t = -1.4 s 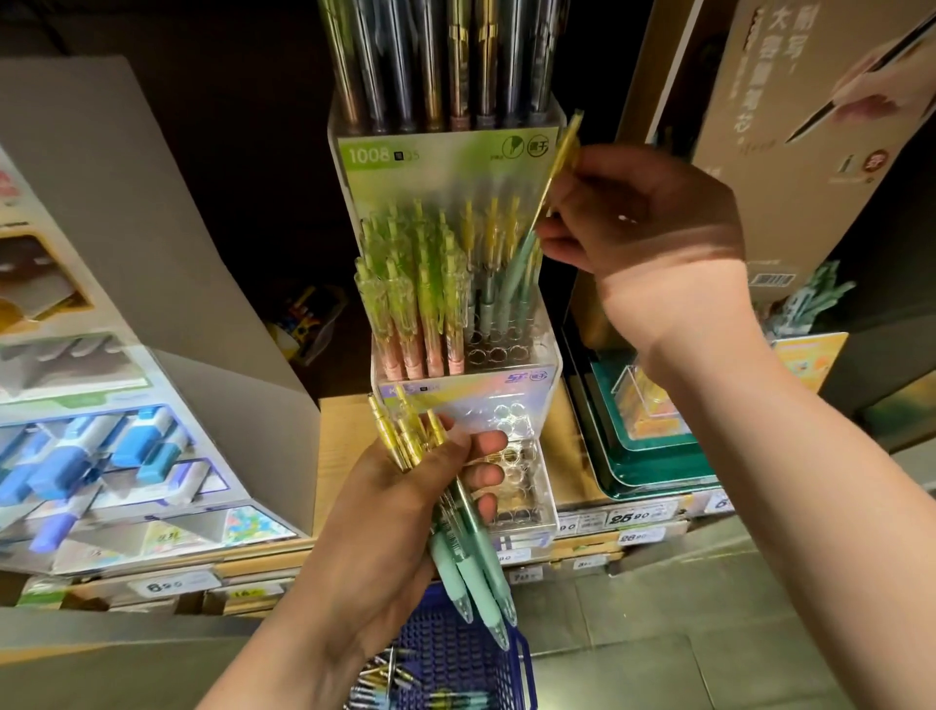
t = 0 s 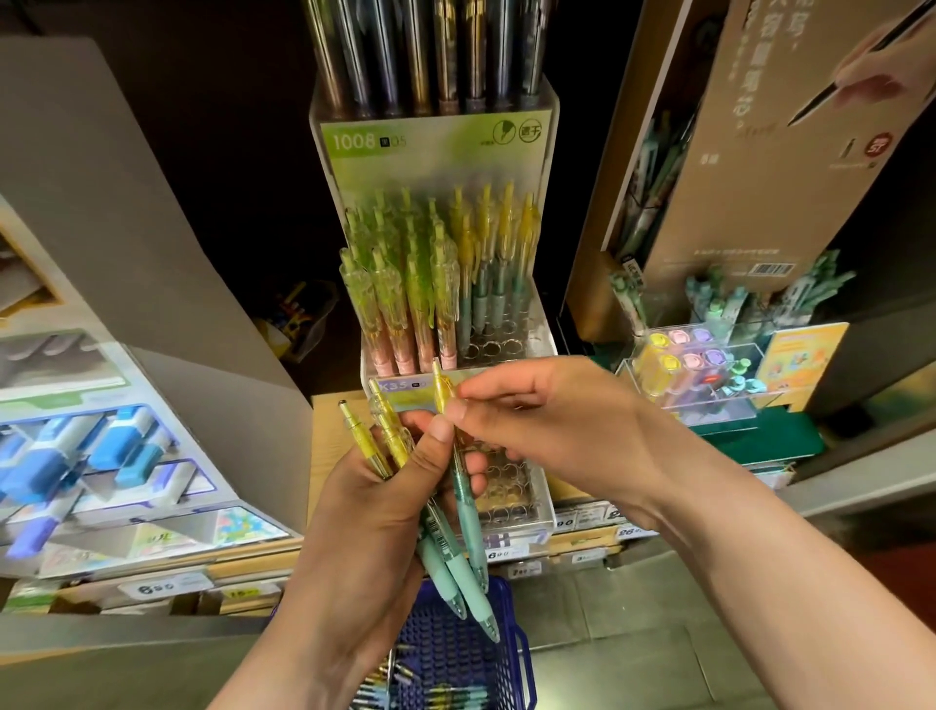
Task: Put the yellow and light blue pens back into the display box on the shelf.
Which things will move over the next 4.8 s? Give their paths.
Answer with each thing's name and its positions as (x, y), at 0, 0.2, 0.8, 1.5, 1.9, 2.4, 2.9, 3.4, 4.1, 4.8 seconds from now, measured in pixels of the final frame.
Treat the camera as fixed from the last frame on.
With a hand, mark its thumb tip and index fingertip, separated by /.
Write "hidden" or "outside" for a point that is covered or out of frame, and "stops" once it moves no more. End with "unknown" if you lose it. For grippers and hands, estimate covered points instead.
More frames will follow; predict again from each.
bunch of yellow and light blue pens: (426, 515) (426, 515) (429, 514) (416, 515) (433, 521) (443, 526) (436, 520) (437, 523) (446, 500) hidden
yellow and light blue pen: (461, 476) (459, 439) (520, 217) (479, 267) (484, 277) (484, 277) (484, 277) (484, 277) hidden hidden
yellow and light blue pen: hidden hidden (447, 484) (439, 461) (456, 460) (469, 458) (575, 188) (530, 205) (500, 280) hidden
yellow and light blue pen: hidden hidden hidden hidden hidden hidden hidden hidden (456, 478) (508, 378)
left hand: (444, 426)/(470, 421) (434, 421)/(472, 422) (432, 426)/(460, 418) (419, 418)/(449, 414) (439, 420)/(469, 417) (448, 420)/(484, 414) (432, 413)/(475, 432) (442, 427)/(434, 436) (457, 410)/(475, 423) (476, 430)/(482, 381)
right hand: (452, 412)/(443, 414) (468, 380)/(455, 375) (543, 174)/(538, 165) (492, 232)/(488, 226) (493, 266)/(490, 260) (455, 402)/(452, 391) (592, 168)/(595, 158) (543, 179)/(537, 173) (502, 298)/(512, 316) (528, 334)/(519, 339)

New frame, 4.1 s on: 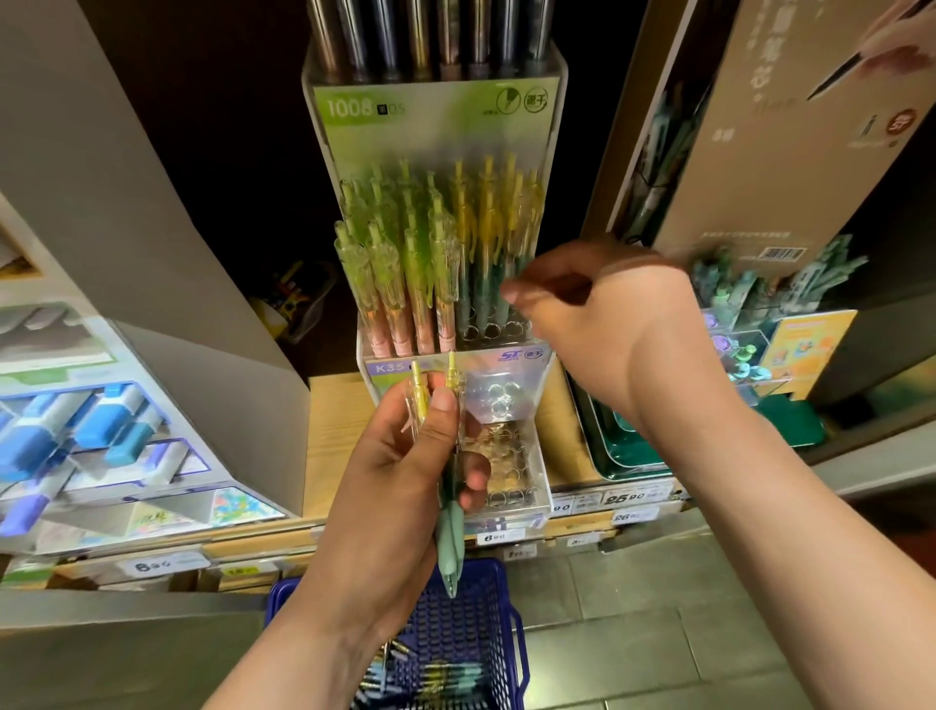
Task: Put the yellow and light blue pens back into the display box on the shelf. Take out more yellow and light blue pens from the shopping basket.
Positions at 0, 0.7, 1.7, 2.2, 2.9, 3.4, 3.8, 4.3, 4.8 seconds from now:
yellow and light blue pen: (453, 461) (508, 361) (530, 257) (533, 253) hidden hidden hidden hidden hidden
yellow and light blue pen: hidden (443, 481) (443, 443) (483, 358) (467, 267) (465, 271) (465, 271) (465, 271) hidden
left hand: (455, 393)/(473, 406) (474, 414)/(482, 364) (442, 404)/(474, 388) (457, 407)/(480, 395) (423, 446)/(438, 423) (430, 451)/(442, 433) (430, 446)/(446, 429) (401, 440)/(425, 431) (376, 678)/(391, 678)
right hand: (503, 279)/(513, 298) (530, 316)/(520, 321) (538, 246)/(540, 240) (485, 325)/(492, 326) (479, 252)/(470, 239) (480, 258)/(470, 239) (480, 280)/(469, 270) (512, 320)/(504, 311) outside/(459, 697)

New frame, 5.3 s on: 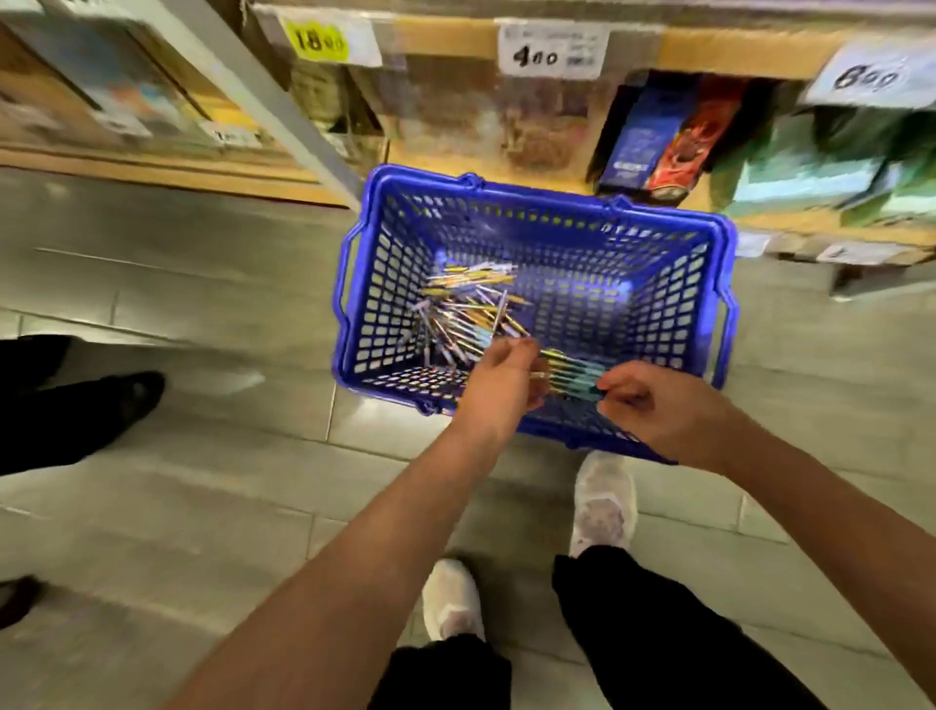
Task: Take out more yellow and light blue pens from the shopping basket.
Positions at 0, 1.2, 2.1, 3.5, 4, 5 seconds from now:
bunch of yellow and light blue pens: (573, 375) (573, 375) (507, 325) (495, 323) stops
left hand: (531, 349)/(537, 352) (517, 312)/(523, 325) (492, 294)/(501, 301) (497, 287)/(499, 289) (502, 303)/(510, 306) (500, 296)/(500, 303)
right hand: (598, 408)/(593, 392) (582, 379)/(576, 368) (517, 347)/(521, 346) (521, 330)/(526, 336) (560, 359)/(563, 364) (535, 368)/(536, 363)

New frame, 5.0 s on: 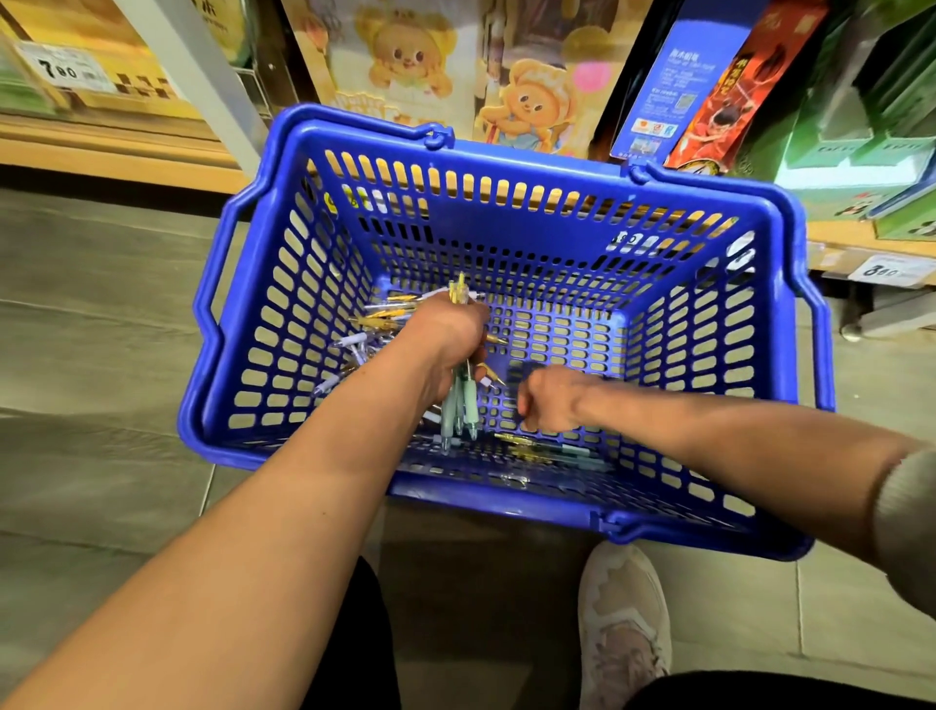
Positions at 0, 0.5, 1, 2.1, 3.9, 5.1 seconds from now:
bunch of yellow and light blue pens: (461, 366) (452, 362) (471, 370) (463, 357) (460, 341) (467, 358)
yellow and light blue pen: (544, 445) (549, 426) (487, 356) hidden hidden hidden
yellow and light blue pen: (563, 460) (563, 460) (563, 460) (561, 433) hidden hidden
yellow and light blue pen: hidden hidden hidden hidden (549, 448) (566, 319)
left hand: (480, 310)/(482, 320) (473, 315)/(482, 320) (492, 306)/(496, 322) (491, 316)/(493, 322) (494, 307)/(488, 309) (527, 288)/(532, 287)
right hand: (522, 427)/(522, 420) (536, 413)/(537, 420) (491, 321)/(478, 318) (540, 428)/(555, 425) (531, 429)/(525, 417) (569, 268)/(561, 264)

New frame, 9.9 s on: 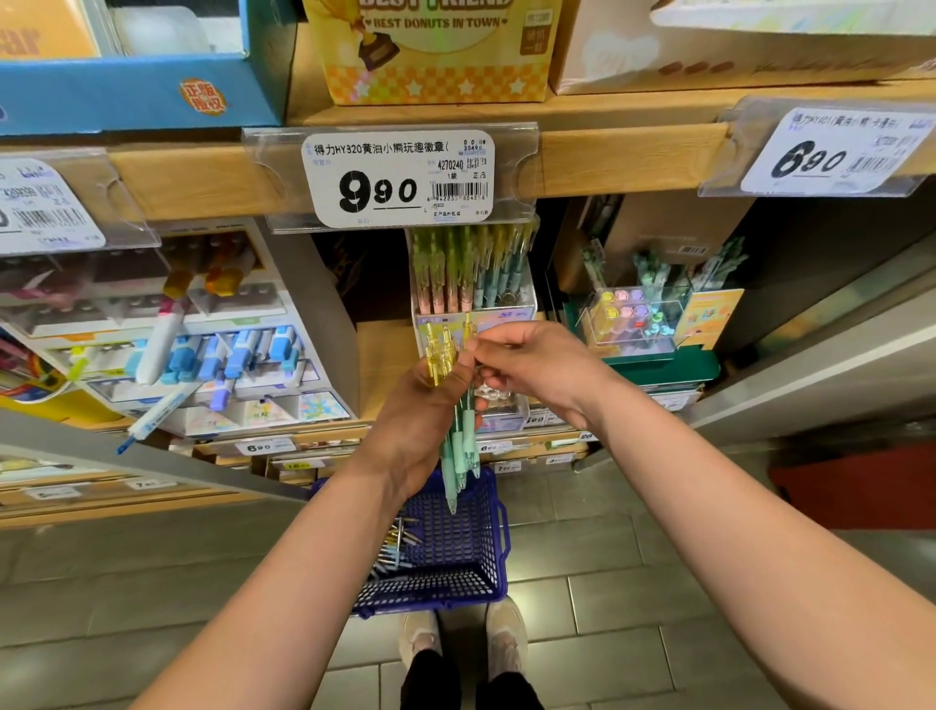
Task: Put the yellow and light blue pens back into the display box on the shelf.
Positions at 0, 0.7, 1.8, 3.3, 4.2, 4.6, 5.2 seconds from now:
bunch of yellow and light blue pens: (455, 413) (452, 420) (453, 421) (477, 402) (475, 436) (467, 427) (478, 435)
yellow and light blue pen: (468, 389) (525, 251) (517, 263) hidden hidden hidden hidden
yellow and light blue pen: hidden (464, 401) (472, 397) (524, 266) hidden hidden hidden
yellow and light blue pen: hidden hidden hidden (488, 374) (495, 269) (484, 278) (491, 270)
yellow and light blue pen: hidden hidden hidden hidden (479, 404) (472, 379) (489, 369)
left hand: (477, 354)/(490, 361) (471, 362)/(471, 366) (473, 358)/(485, 358) (500, 345)/(494, 353) (481, 370)/(491, 373) (468, 352)/(483, 345) (475, 350)/(503, 360)
right hand: (468, 350)/(464, 359) (552, 229)/(548, 217) (473, 354)/(467, 356) (521, 297)/(516, 325) (509, 262)/(498, 256) (493, 269)/(492, 278) (489, 327)/(484, 323)

